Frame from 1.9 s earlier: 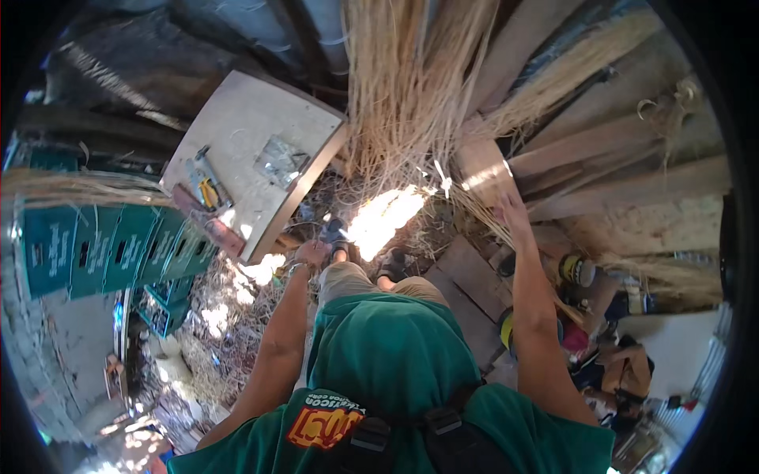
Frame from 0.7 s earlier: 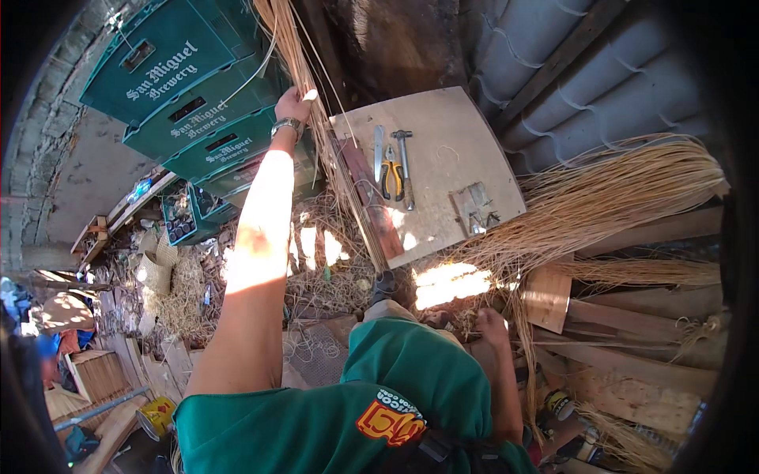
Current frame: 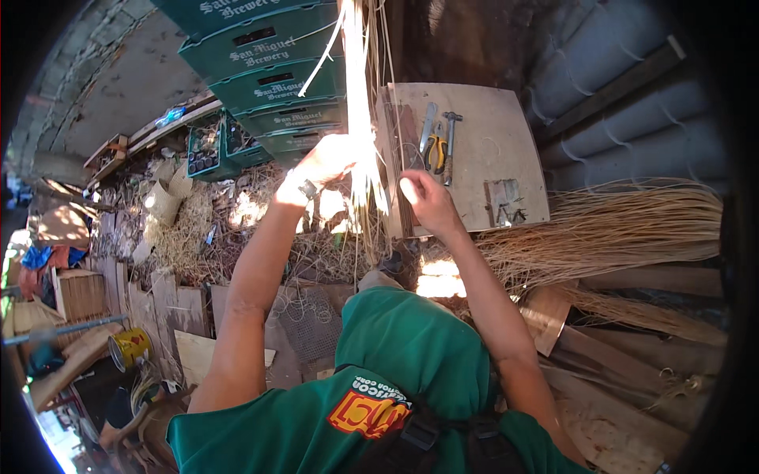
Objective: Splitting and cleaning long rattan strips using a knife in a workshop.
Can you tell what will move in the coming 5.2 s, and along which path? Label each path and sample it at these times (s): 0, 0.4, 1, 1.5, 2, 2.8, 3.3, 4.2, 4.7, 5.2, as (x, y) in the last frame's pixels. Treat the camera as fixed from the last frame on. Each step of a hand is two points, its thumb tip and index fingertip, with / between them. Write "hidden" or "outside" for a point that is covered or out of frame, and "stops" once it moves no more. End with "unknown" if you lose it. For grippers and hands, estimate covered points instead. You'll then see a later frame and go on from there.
small knife: hidden hidden hidden hidden (373, 164) (439, 87) (453, 110) (473, 147) (489, 172) hidden
long rattan strip: hidden (397, 152) (432, 183) (441, 187) (439, 178) (515, 296) (498, 304) (526, 314) (533, 327) (529, 343)
left hand: (366, 150)/(358, 158) (381, 180)/(378, 176) (433, 197)/(424, 196) (421, 191)/(414, 195) (382, 177)/(367, 186) (436, 105)/(436, 113) (444, 238)/(446, 227) (482, 162)/(475, 165) (495, 183)/(490, 191) (435, 126)/(432, 125)
right hand: (404, 186)/(405, 176) (403, 176)/(406, 175) (431, 215)/(426, 216) (439, 224)/(433, 221) (435, 220)/(428, 213) (491, 414)/(489, 419) (505, 362)/(498, 366) (486, 423)/(485, 428) (511, 366)/(508, 376) (523, 399)/(518, 402)

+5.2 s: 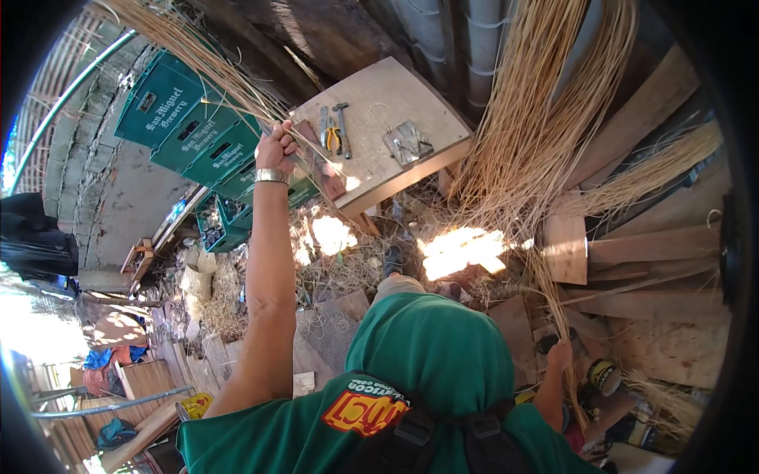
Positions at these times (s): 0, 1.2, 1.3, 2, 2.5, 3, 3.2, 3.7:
small knife: hidden hidden hidden hidden hidden (296, 264) (286, 184) (317, 151)
long rattan strip: (409, 231) (494, 187) (534, 134) hidden (592, 78) (623, 46) (626, 72) (626, 72)
left hand: (280, 123)/(278, 124) (167, 229)/(169, 229) (211, 240)/(215, 244) (303, 222)/(307, 228) (320, 315)/(319, 320) (313, 254)/(316, 265) (307, 184)/(304, 192) (334, 156)/(336, 156)
right hand: (563, 338)/(560, 345) (687, 202)/(687, 205) unknown

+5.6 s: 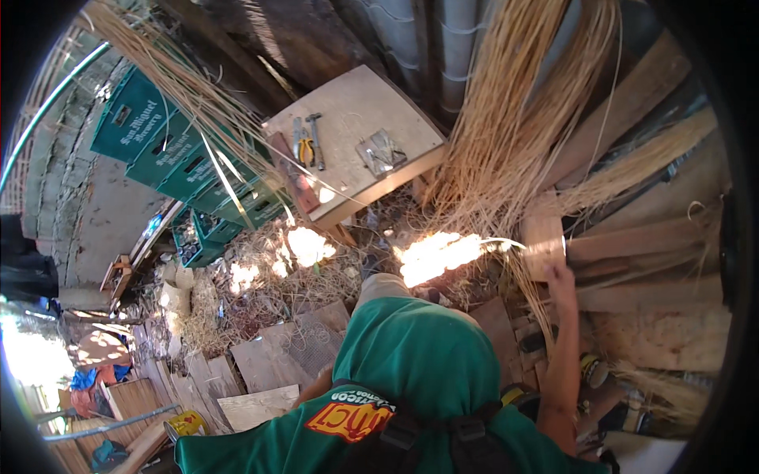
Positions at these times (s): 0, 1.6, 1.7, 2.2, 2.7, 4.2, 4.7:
small knife: hidden (433, 214) (402, 188) (429, 1) (488, 85) hidden hidden
long rattan strip: (385, 231) (434, 231) (442, 218) hidden (600, 97) (612, 131) hidden
left hand: (342, 348)/(336, 345) (438, 222)/(426, 225) (405, 197)/(392, 206) (459, 25)/(449, 41) (499, 96)/(496, 101) (350, 323)/(346, 326) (326, 244)/(332, 252)
right hand: (547, 266)/(548, 274) (466, 241)/(458, 223) (532, 227)/(528, 214) unknown

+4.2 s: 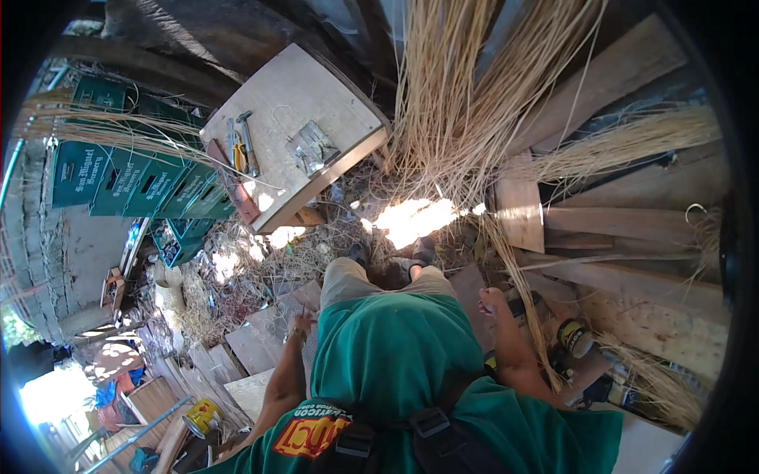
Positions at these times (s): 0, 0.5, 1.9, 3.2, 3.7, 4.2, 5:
small knife: hidden hidden hidden hidden (136, 210) (146, 174) (248, 5)
long rattan strip: hidden hidden (274, 180) (342, 165) (324, 171) (425, 183) outside
left hand: (313, 313)/(312, 315) (265, 252)/(274, 257) (106, 147)/(113, 148) (146, 174)/(155, 159) (146, 199)/(148, 191) (267, 192)/(267, 193) (291, 14)/(311, 20)
right hand: (482, 290)/(482, 297) (428, 207)/(427, 204) (503, 304)/(510, 302) (542, 240)/(540, 245) (555, 210)/(558, 212) (557, 183)/(560, 185) unknown

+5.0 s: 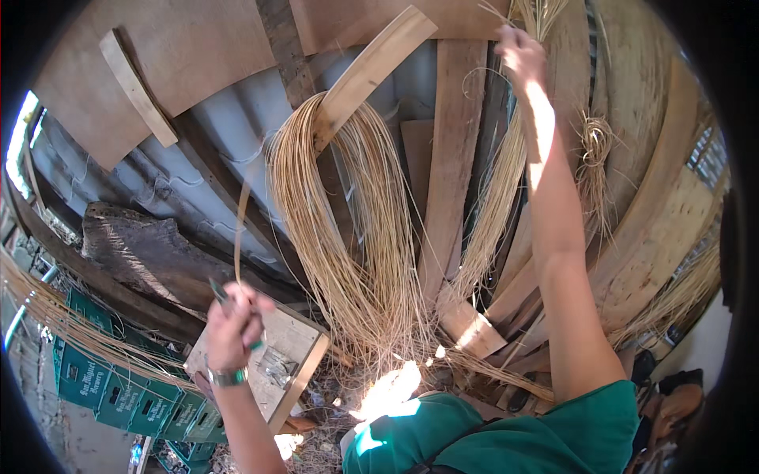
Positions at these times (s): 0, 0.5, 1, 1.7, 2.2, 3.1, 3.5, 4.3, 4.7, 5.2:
long rattan strip: (245, 196) (428, 172) (437, 230) hidden hidden hidden hidden hidden hidden hidden
long rattan strip: hidden hidden hidden hidden hidden hidden (201, 436) (234, 414) (282, 411) (292, 426)
left hand: (240, 296)/(249, 296) (306, 368)/(312, 375) (337, 454)/(334, 460) (337, 433)/(332, 437) (225, 424)/(226, 424) (168, 410)/(175, 415) (180, 424)/(184, 420) (220, 401)/(227, 401) (186, 385)/(191, 387) (149, 354)/(151, 356)
right hand: (504, 28)/(502, 33) (430, 210)/(423, 218) (457, 346)/(459, 351) (472, 282)/(473, 281) (409, 404)/(397, 402) (255, 409)/(260, 410) (211, 441)/(212, 439) (264, 423)/(272, 426) (429, 419)/(436, 418) (485, 417)/(494, 416)

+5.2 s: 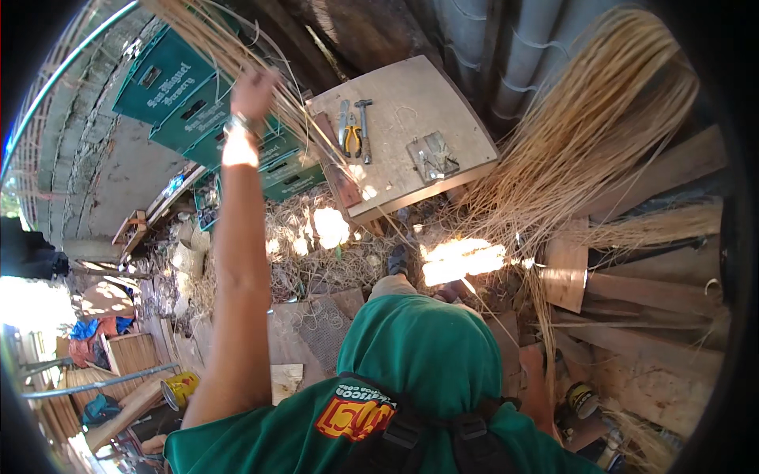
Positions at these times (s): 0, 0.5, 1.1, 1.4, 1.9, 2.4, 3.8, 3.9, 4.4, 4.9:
small knife: hidden (427, 241) (322, 116) (336, 127) (359, 145) (383, 164) (399, 154) (385, 137) (393, 127) (392, 140)
long rattan strip: (397, 231) (417, 222) (420, 223) (455, 269) (455, 112) (404, 173) (390, 138) (390, 139) (395, 131) (390, 130)
left hand: (274, 72)/(273, 77) (438, 252)/(433, 254) (341, 119)/(341, 123) (421, 192)/(420, 186) outside (396, 167)/(400, 183) (412, 157)/(412, 166) (397, 140)/(397, 149) (405, 136)/(403, 141) (390, 142)/(388, 147)
right hand: (523, 347)/(526, 353) (450, 267)/(447, 269) (530, 386)/(530, 388) (527, 371)/(527, 376) (506, 195)/(507, 186) (421, 177)/(417, 186) (433, 197)/(430, 203) (433, 192)/(431, 199) (434, 195)/(433, 194) (427, 195)/(432, 192)

